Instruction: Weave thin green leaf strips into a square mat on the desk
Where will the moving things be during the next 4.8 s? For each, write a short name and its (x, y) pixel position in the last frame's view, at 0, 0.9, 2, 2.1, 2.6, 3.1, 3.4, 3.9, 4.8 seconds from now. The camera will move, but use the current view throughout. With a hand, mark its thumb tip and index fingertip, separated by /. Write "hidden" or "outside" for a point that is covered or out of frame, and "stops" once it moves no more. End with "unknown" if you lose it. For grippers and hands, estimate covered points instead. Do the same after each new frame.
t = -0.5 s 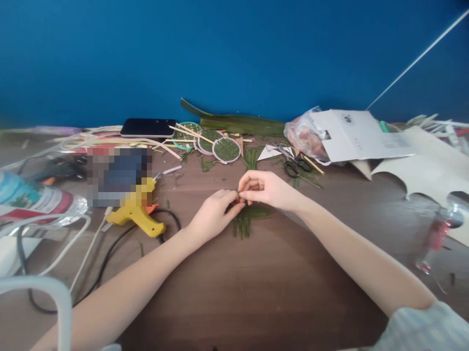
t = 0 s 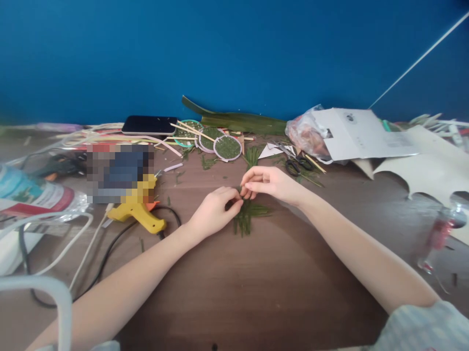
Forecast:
right hand: (246, 187)/(244, 186) (239, 196)/(239, 196) (248, 194)/(248, 194) (249, 195)/(248, 194) (250, 197)/(247, 195) (251, 196)/(245, 190) (250, 198)/(245, 192) (250, 199)/(247, 192) (251, 198)/(247, 196)

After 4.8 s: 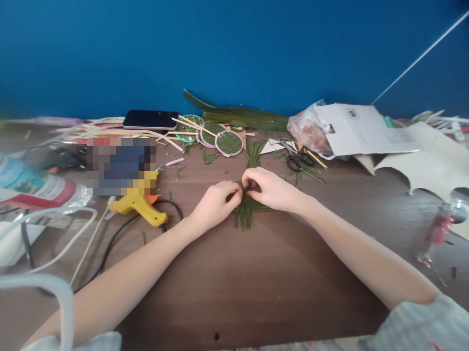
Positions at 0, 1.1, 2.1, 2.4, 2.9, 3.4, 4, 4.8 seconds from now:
left hand: (238, 194)/(240, 201) (238, 194)/(240, 201) (238, 194)/(240, 201) (238, 194)/(240, 201) (239, 193)/(240, 201) (239, 193)/(240, 201) (239, 197)/(241, 199) (241, 203)/(243, 200)

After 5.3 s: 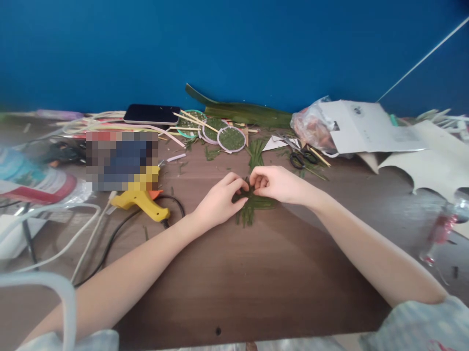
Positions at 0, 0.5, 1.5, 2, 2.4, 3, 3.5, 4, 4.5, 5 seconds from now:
right hand: (259, 192)/(254, 189) (257, 191)/(256, 185) (249, 188)/(251, 178) (255, 174)/(255, 176) (253, 193)/(253, 181) (252, 187)/(252, 184) (257, 192)/(254, 184) (260, 187)/(259, 179) (260, 186)/(255, 183) (254, 185)/(256, 186)

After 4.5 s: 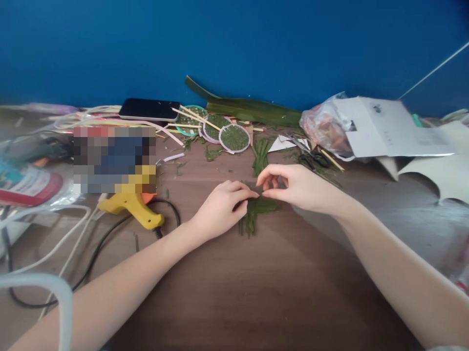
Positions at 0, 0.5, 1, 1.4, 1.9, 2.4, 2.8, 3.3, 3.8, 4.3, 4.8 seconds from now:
left hand: (245, 201)/(257, 198) (247, 207)/(251, 195) (249, 210)/(248, 200) (249, 210)/(249, 200) (249, 210)/(248, 201) (249, 209)/(249, 201) (248, 209)/(248, 201) (245, 212)/(250, 201) stops
right hand: (267, 193)/(261, 189) (259, 191)/(261, 192) (261, 194)/(260, 188) (264, 200)/(259, 190) (261, 199)/(258, 190) (260, 200)/(259, 190) (258, 201)/(258, 190) (263, 208)/(260, 192) (261, 211)/(260, 193) (260, 205)/(260, 197) (260, 198)/(259, 192)

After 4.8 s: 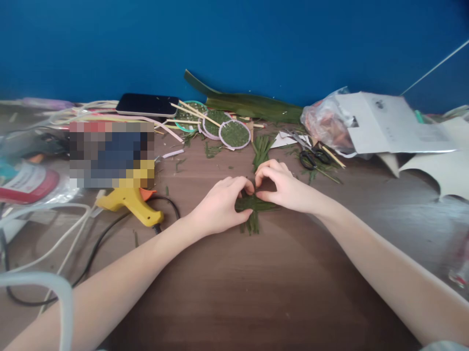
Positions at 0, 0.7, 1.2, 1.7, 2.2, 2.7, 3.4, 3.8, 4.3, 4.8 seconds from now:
thin green leaf strip: hidden hidden hidden hidden hidden hidden (266, 168) (263, 174) (285, 150) (287, 149)
left hand: (247, 210)/(251, 197) (247, 210)/(251, 197) (247, 210)/(252, 197) (247, 210)/(251, 198) (247, 210)/(251, 198) (244, 203)/(252, 199) (229, 186)/(238, 180) (228, 185)/(236, 180) (227, 181)/(233, 175) (232, 168)/(236, 168)
right hand: (260, 194)/(260, 189) (260, 198)/(260, 189) (262, 206)/(262, 191) (260, 208)/(261, 192) (260, 209)/(260, 192) (268, 168)/(260, 160) (273, 164)/(272, 167) (261, 174)/(272, 177) (287, 145)/(296, 151) (296, 140)/(300, 146)

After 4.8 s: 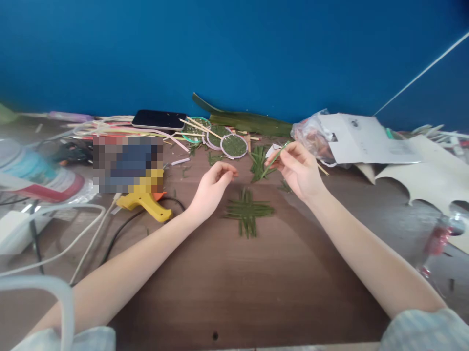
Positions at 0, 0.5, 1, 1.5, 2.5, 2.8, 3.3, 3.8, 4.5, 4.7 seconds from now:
thin green leaf strip: (275, 159) (256, 167) (239, 168) (243, 184) (224, 187) (247, 179) (256, 179) stops
left hand: (232, 174)/(236, 174) (247, 183)/(249, 190) (229, 176)/(233, 180) (237, 186)/(240, 193) (229, 154)/(234, 151) (232, 178)/(238, 180) (232, 189)/(229, 186) (243, 203)/(238, 186) stops
right hand: (281, 152)/(285, 157) (270, 164)/(269, 168) (277, 169)/(265, 163) (251, 188)/(248, 190) (242, 183)/(237, 188) (259, 175)/(255, 177) (267, 178)/(269, 178) (269, 179)/(269, 178) (267, 179)/(271, 180) (267, 181)/(271, 183)

